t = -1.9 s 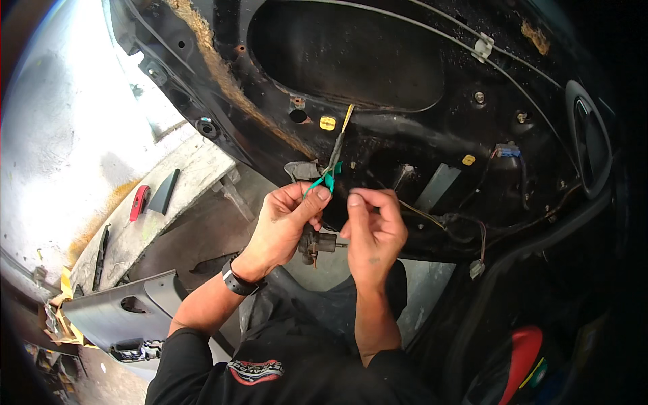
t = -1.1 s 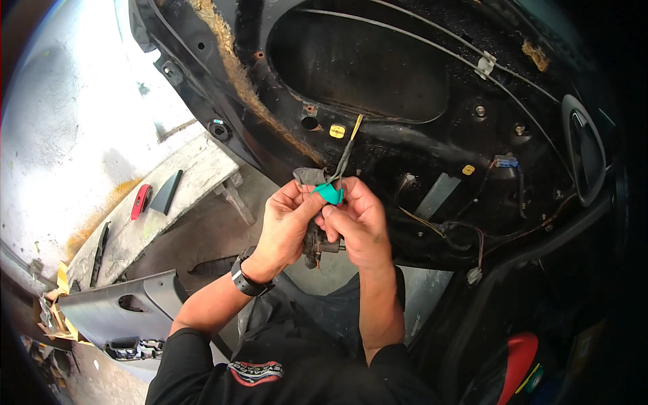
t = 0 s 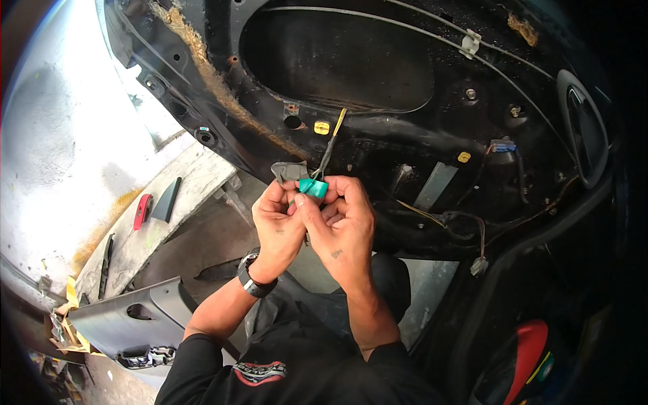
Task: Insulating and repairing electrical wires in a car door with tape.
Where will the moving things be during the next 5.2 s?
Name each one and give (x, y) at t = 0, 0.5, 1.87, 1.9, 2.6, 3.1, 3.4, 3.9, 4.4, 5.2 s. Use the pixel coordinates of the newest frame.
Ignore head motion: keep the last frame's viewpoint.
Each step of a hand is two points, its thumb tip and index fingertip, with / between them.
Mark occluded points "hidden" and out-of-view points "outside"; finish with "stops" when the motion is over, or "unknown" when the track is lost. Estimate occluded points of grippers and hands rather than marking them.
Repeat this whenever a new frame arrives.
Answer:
green electrical tape strip: (314, 188) (334, 190) (310, 186) (310, 186) (316, 199) (330, 192) (329, 192) (321, 186) (321, 188) (326, 199)
door lock actuator: (311, 235) (316, 232) (309, 246) (309, 246) (310, 242) (315, 239) (315, 244) (308, 249) (317, 245) (311, 245)
left hand: (308, 193)/(304, 188) (319, 199)/(312, 192) (312, 196)/(310, 193) (311, 197)/(309, 193) (300, 190)/(305, 193) (317, 197)/(324, 193) (316, 196)/(323, 202) (313, 190)/(320, 205) (321, 194)/(329, 202) (317, 194)/(327, 192)
right hand: (302, 201)/(322, 184) (327, 194)/(333, 182) (329, 192)/(324, 189) (325, 193)/(319, 190) (311, 212)/(316, 194) (335, 190)/(330, 185) (335, 192)/(332, 189) (327, 186)/(316, 184) (331, 195)/(327, 193) (311, 204)/(328, 194)

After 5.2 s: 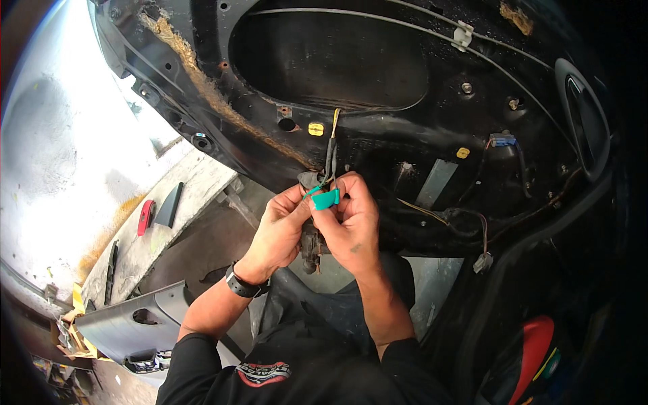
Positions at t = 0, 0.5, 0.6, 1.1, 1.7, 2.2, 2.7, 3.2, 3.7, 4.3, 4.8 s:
green electrical tape strip: (325, 199) (331, 194) (332, 194) (322, 185) (319, 183) (317, 188) (316, 192) (316, 193) (322, 190) (312, 188) (314, 188)
black-sleeved yellow wire pair: (330, 158) (327, 158) (329, 158) (322, 156) (322, 155) (324, 156) (322, 157) (322, 157) (322, 158) (316, 155) (317, 156)
left hand: (316, 195)/(327, 192) (320, 196)/(327, 202) (321, 196)/(329, 204) (312, 188)/(320, 203) (311, 189)/(319, 201) (315, 196)/(323, 202) (309, 194)/(320, 197) (309, 199)/(322, 200) (316, 197)/(326, 207) (301, 194)/(317, 209) (307, 194)/(318, 200)
right hand: (310, 205)/(327, 194) (341, 194)/(331, 187) (340, 197)/(333, 188) (325, 188)/(319, 185) (323, 187)/(325, 181) (325, 192)/(321, 189) (325, 198)/(321, 195) (324, 203)/(324, 195) (328, 189)/(324, 193) (314, 189)/(313, 188) (334, 187)/(335, 188)

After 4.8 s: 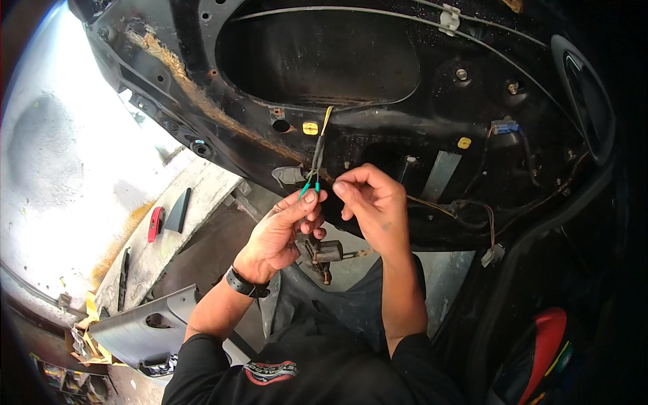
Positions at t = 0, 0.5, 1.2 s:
green electrical tape strip: (317, 187) (322, 189) (333, 188)
black-sleeved yellow wire pair: (318, 155) (323, 156) (333, 156)
door lock actuator: (324, 252) (319, 240) (328, 241)
left hand: (310, 193)/(321, 199) (317, 200)/(325, 198) (324, 200)/(336, 201)
right hand: (337, 186)/(338, 186) (326, 191)/(320, 190) (347, 192)/(335, 186)

